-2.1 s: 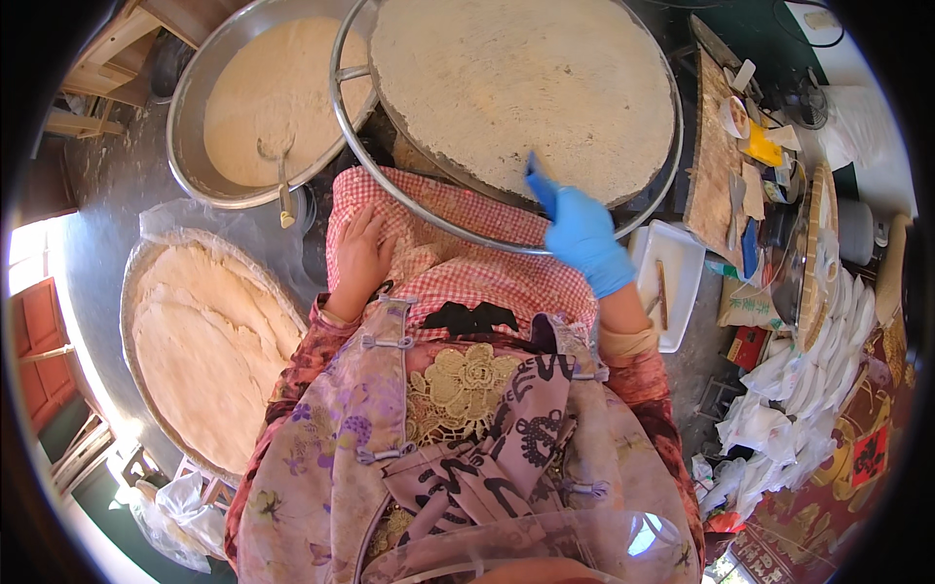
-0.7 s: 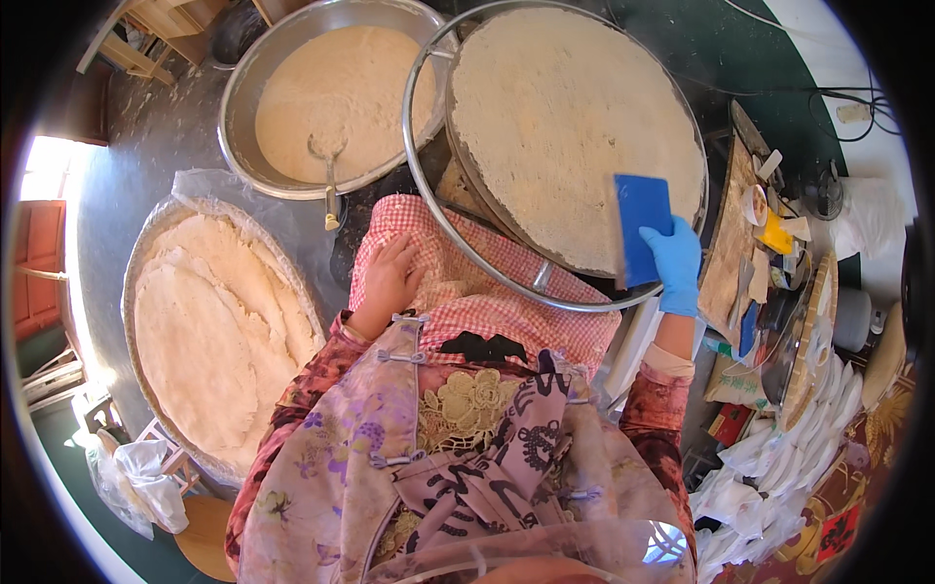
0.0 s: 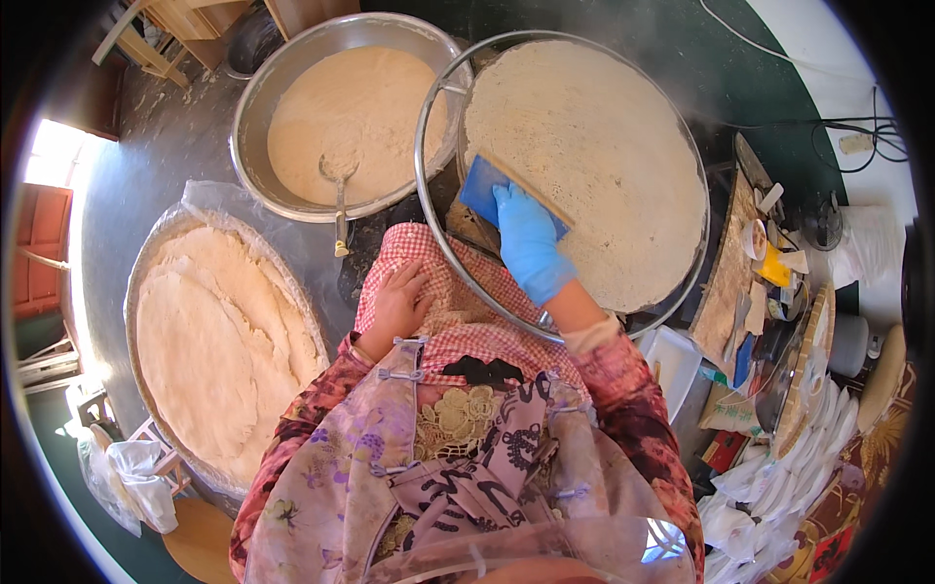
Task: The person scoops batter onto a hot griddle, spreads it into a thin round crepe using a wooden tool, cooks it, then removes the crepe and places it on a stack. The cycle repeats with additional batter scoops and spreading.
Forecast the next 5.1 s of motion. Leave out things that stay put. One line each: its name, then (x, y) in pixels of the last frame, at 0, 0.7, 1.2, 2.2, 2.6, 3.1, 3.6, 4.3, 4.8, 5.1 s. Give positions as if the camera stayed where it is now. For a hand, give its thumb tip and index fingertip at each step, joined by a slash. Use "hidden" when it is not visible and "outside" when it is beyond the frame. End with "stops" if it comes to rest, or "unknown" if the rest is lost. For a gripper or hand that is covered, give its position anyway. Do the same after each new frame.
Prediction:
blue scraper with wooden edge: (504, 194) (525, 254) (608, 298) (611, 343) (612, 342) (613, 341) (613, 342) (613, 346) hidden hidden
right hand: (508, 205)/(507, 191) (529, 261)/(530, 252) (606, 339)/(607, 319) (616, 355)/(601, 341) (616, 354)/(603, 341) (615, 354)/(604, 341) (616, 355)/(603, 342) (587, 360)/(605, 347) unknown

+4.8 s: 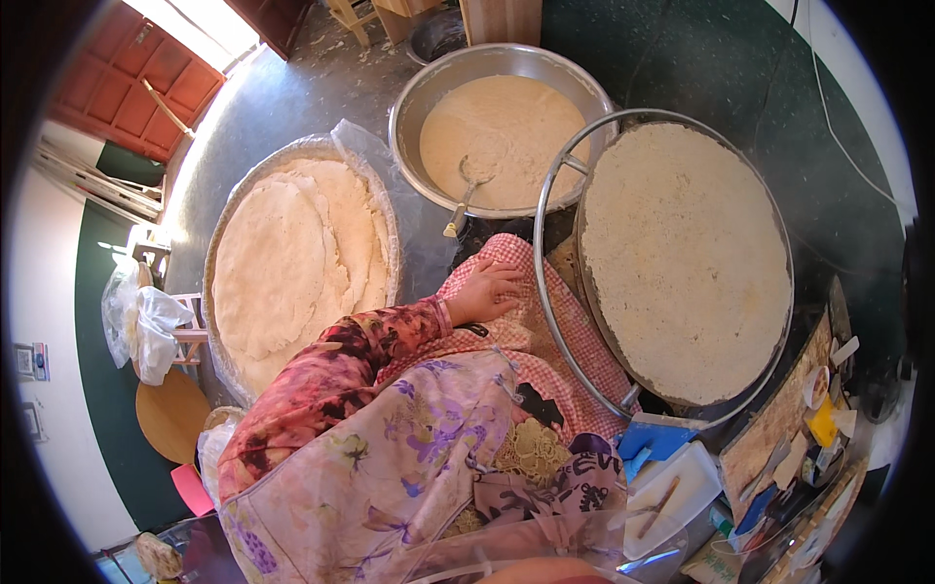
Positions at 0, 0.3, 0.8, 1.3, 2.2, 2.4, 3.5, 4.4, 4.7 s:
blue scraper with wooden edge: hidden hidden hidden (657, 438) (658, 436) (658, 436) (657, 438) (655, 394) (654, 333)
left hand: (514, 305)/(517, 295) (514, 306)/(517, 295) (514, 306)/(518, 294) (514, 306)/(518, 295) (513, 306)/(517, 297) (513, 306)/(517, 297) (514, 307)/(517, 297) (535, 259)/(537, 253) (542, 251)/(542, 258)

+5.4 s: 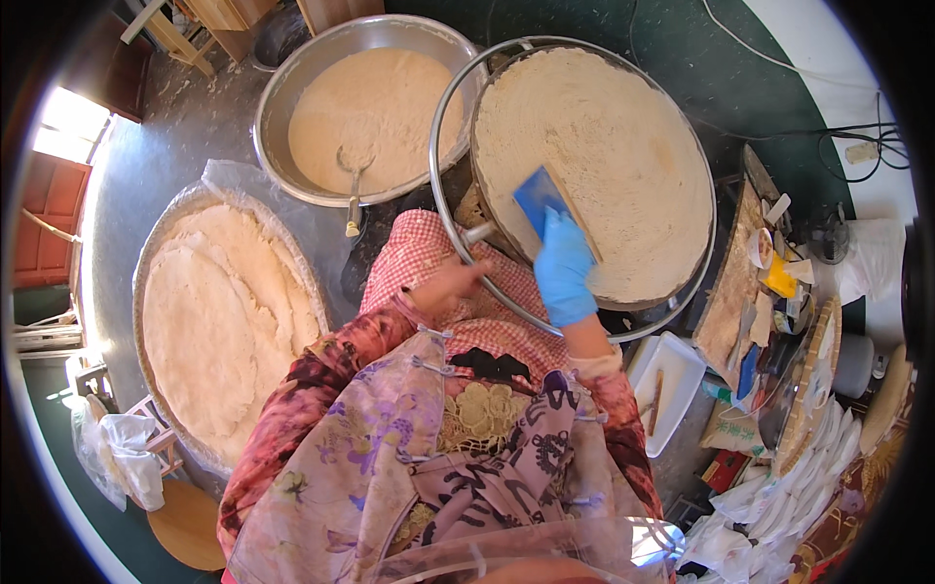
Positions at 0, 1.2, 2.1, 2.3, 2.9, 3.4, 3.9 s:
blue scraper with wooden edge: (552, 209) (491, 237) (477, 172) (480, 167) (483, 139) (492, 126) (504, 122)
large thin round crepe: (593, 172) (596, 174) (593, 164) (596, 163) (604, 160) (614, 158) (617, 154)
left hand: (488, 261)/(486, 268) (471, 287)/(472, 273) (439, 171)/(444, 182) (467, 230)/(471, 244) (464, 226)/(470, 241) (467, 225)/(470, 239) (480, 246)/(485, 253)
right hand: (553, 229)/(554, 213) (519, 268)/(515, 241) (499, 200)/(497, 184) (504, 193)/(500, 177) (504, 155)/(505, 153) (514, 142)/(514, 139) (523, 136)/(524, 132)

